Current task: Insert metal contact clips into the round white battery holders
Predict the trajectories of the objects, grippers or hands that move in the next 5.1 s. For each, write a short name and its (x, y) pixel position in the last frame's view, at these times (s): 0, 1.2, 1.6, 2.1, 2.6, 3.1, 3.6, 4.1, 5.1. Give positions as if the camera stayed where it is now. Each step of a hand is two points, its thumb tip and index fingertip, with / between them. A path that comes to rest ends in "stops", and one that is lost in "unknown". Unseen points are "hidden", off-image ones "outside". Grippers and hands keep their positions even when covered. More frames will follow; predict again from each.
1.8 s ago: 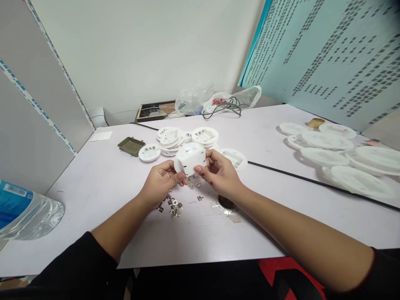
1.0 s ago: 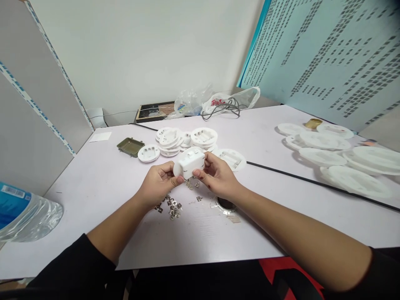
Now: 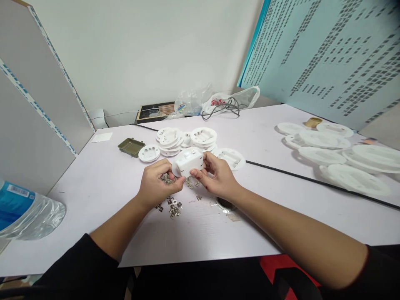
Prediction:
round white battery holder: (188, 162) (233, 129) (228, 156) stops
round white battery holder: (324, 140) (324, 140) (324, 140) (324, 140) (324, 140) (323, 150) hidden (170, 174) (184, 164)
left hand: (181, 177)/(170, 184) (180, 171)/(179, 157) (179, 174)/(182, 160) (177, 173)/(182, 161) (177, 172)/(182, 160) (177, 172)/(183, 161) (183, 177)/(184, 177) (173, 173)/(175, 171) (171, 162)/(171, 162)
right hand: (187, 172)/(204, 172) (238, 143)/(241, 126) (236, 162)/(240, 150) (234, 165)/(240, 146) (294, 138)/(306, 137) (306, 142)/(313, 142) (278, 109)/(279, 107) (190, 164)/(186, 165) (191, 166)/(193, 160)

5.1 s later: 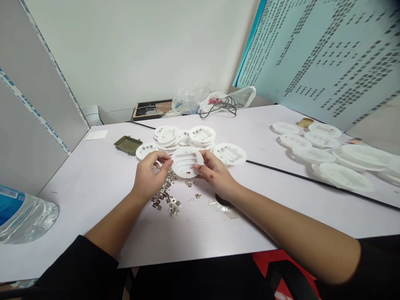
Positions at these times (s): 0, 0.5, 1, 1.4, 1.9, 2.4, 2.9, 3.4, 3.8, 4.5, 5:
round white battery holder: (186, 162) (192, 158) (190, 161) (190, 162) (189, 173) (190, 173) (193, 164) (189, 170) stops
small metal contact clip: (171, 159) (172, 162) (176, 166) (175, 166) (179, 166) (175, 163) (177, 165) (178, 167) (179, 166) (179, 165) hidden
left hand: (170, 160)/(170, 160) (170, 162)/(173, 160) (174, 164)/(175, 165) (174, 164)/(174, 164) (176, 166)/(176, 166) (175, 164)/(174, 163) (176, 165)/(175, 166) (177, 166)/(177, 167) (176, 165)/(179, 165) (175, 165)/(179, 165) (182, 166)/(175, 159)
right hand: (191, 164)/(193, 158) (193, 161)/(195, 158) (191, 164)/(192, 156) (191, 166)/(192, 154) (186, 178)/(186, 169) (185, 173)/(187, 168) (188, 172)/(187, 154) (183, 190)/(183, 164) (184, 187)/(185, 164) stops

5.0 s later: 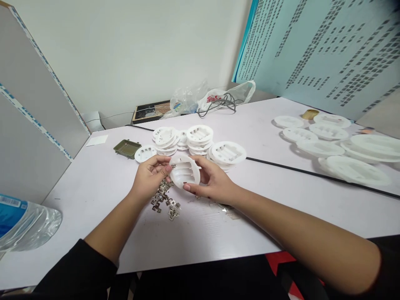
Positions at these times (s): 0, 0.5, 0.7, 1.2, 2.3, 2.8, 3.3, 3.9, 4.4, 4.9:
round white battery holder: (185, 172) (186, 172) (185, 174) (185, 180) (189, 174) (188, 167) (186, 165) (190, 165) (196, 150) (192, 155)
left hand: (178, 168)/(171, 161) (178, 169)/(171, 164) (178, 172)/(170, 167) (180, 178)/(170, 172) (168, 174)/(180, 175) (188, 184)/(180, 181) (185, 183)/(178, 181) (176, 170)/(177, 159) (186, 178)/(189, 178) (180, 177)/(181, 180)
right hand: (183, 189)/(179, 164) (184, 188)/(181, 164) (183, 190)/(179, 166) (183, 194)/(176, 173) (184, 198)/(183, 153) (183, 179)/(195, 170) (182, 176)/(190, 168) (195, 166)/(193, 160) (197, 161)/(201, 146) (194, 167)/(198, 149)

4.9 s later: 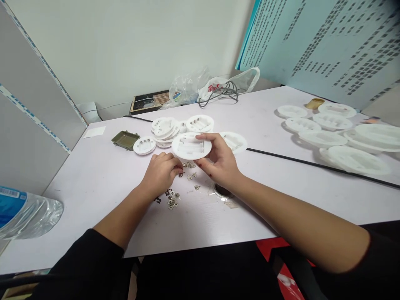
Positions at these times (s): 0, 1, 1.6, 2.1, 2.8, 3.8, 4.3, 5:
round white battery holder: (191, 146) (180, 157) (185, 176) (185, 170) (188, 155) (183, 157) (186, 156) (181, 165)
small metal contact clip: hidden (167, 154) (176, 168) (168, 155) (169, 156) (178, 163) hidden hidden
left hand: (179, 168)/(180, 171) (172, 153)/(167, 156) (174, 163)/(176, 164) (167, 153)/(167, 155) (169, 155)/(166, 154) (177, 162)/(174, 164) (176, 160)/(170, 148) (178, 168)/(175, 166)
right hand: (193, 158)/(197, 140) (182, 172)/(182, 149) (186, 158)/(180, 168) (184, 158)/(185, 166) (193, 148)/(204, 151) (187, 166)/(200, 168) (191, 160)/(205, 164) (183, 187)/(188, 156)

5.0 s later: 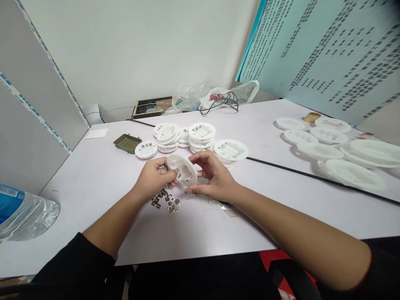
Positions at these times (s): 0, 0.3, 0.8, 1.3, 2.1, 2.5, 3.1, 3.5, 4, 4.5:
round white battery holder: (182, 171) (184, 171) (193, 164) (190, 164) (186, 165) (190, 164) (196, 155) (194, 159) (185, 167) (182, 174)
small metal contact clip: hidden hidden hidden hidden hidden hidden hidden hidden (165, 155) (174, 164)
left hand: (180, 173)/(176, 171) (181, 176)/(179, 176) (176, 167)/(179, 162) (170, 170)/(183, 170) (181, 172)/(176, 177) (180, 170)/(184, 159) (191, 184)/(192, 183) (187, 178)/(191, 180) (166, 152)/(164, 156) (169, 161)/(170, 167)
right hand: (184, 193)/(190, 162) (185, 200)/(182, 150) (184, 195)/(193, 137) (185, 191)/(187, 143) (181, 176)/(186, 165) (195, 166)/(197, 161) (196, 171)/(201, 146) (193, 174)/(197, 149) (191, 183)/(183, 159) (189, 183)/(178, 165)

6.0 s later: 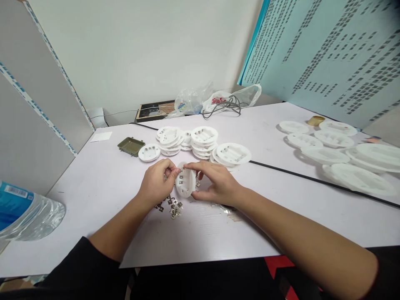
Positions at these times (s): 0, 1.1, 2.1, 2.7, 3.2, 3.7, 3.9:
round white battery holder: (186, 180) (189, 181) (186, 180) (188, 170) (189, 182) (192, 187) (192, 186)
small metal contact clip: (179, 170) (176, 172) (180, 168) (175, 165) (186, 171) (188, 175) (188, 175)
left hand: (178, 169)/(174, 174) (181, 173)/(172, 172) (180, 168)/(176, 171) (180, 165)/(172, 169) (187, 175)/(180, 175) (189, 177)/(183, 178) (188, 177)/(182, 178)
right hand: (191, 187)/(183, 169) (193, 193)/(190, 162) (192, 186)/(180, 166) (195, 182)/(183, 165) (191, 173)/(189, 174) (191, 176)/(189, 180) (190, 176)/(189, 180)

